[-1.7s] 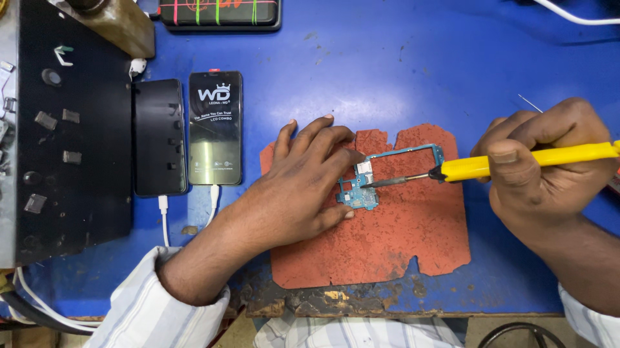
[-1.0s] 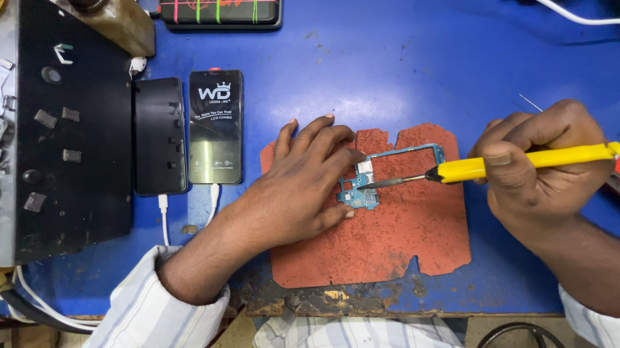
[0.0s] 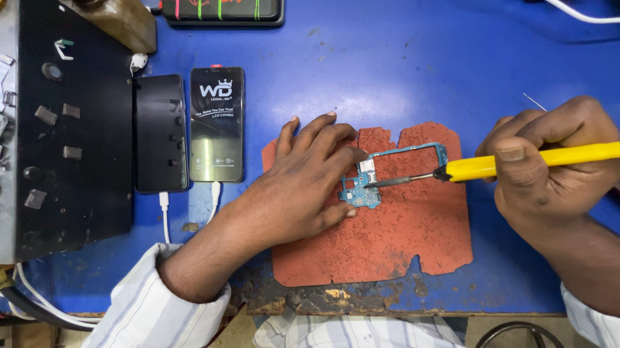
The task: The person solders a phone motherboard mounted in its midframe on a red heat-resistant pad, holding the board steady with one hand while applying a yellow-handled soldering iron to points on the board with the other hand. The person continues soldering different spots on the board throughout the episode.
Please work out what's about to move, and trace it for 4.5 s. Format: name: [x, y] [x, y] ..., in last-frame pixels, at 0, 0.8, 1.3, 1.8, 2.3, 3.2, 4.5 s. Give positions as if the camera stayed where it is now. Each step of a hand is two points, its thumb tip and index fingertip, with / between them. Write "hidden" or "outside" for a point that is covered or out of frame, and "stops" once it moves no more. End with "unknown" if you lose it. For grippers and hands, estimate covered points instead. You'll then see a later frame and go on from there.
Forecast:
right hand: [508, 141]/[532, 143] [515, 138]/[535, 143] [516, 136]/[539, 142] [521, 135]/[540, 143] stops

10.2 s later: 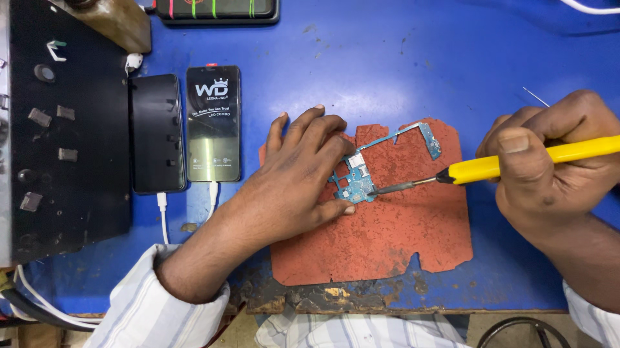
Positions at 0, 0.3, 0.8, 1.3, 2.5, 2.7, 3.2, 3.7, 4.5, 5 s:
right hand: [516, 131]/[539, 141] [517, 134]/[540, 142] [516, 133]/[540, 140] [515, 131]/[539, 137] [510, 132]/[531, 139] [511, 130]/[533, 138] [512, 128]/[536, 136] [513, 128]/[533, 134] [502, 130]/[525, 140] [511, 129]/[532, 137]

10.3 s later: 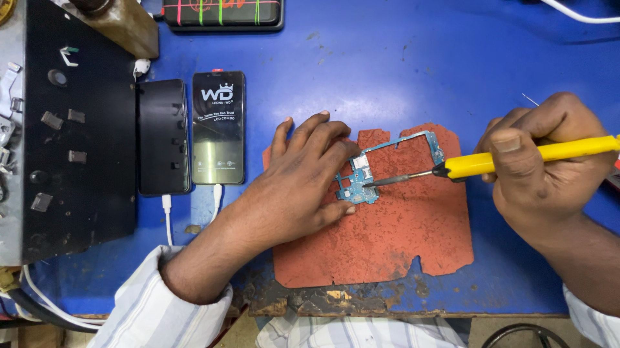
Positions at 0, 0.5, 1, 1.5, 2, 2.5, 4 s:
right hand: [505, 133]/[523, 145] [503, 137]/[515, 146] [498, 139]/[513, 145] [497, 139]/[515, 144] [491, 143]/[509, 146] [487, 147]/[507, 147] [482, 144]/[500, 148]

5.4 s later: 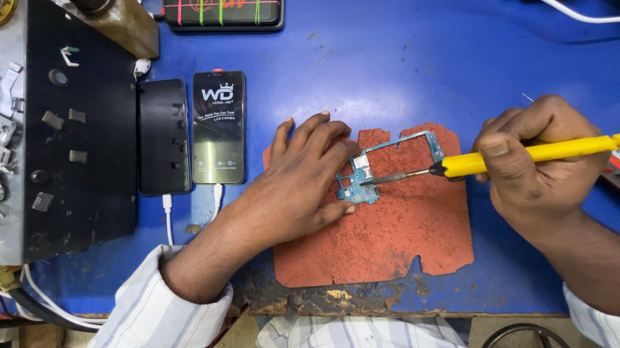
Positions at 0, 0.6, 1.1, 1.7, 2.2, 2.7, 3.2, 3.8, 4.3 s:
right hand: [489, 137]/[508, 147] [489, 138]/[506, 151] [489, 138]/[507, 151] [491, 134]/[512, 151] [496, 133]/[515, 150] [500, 128]/[520, 147] [502, 129]/[522, 148] stops

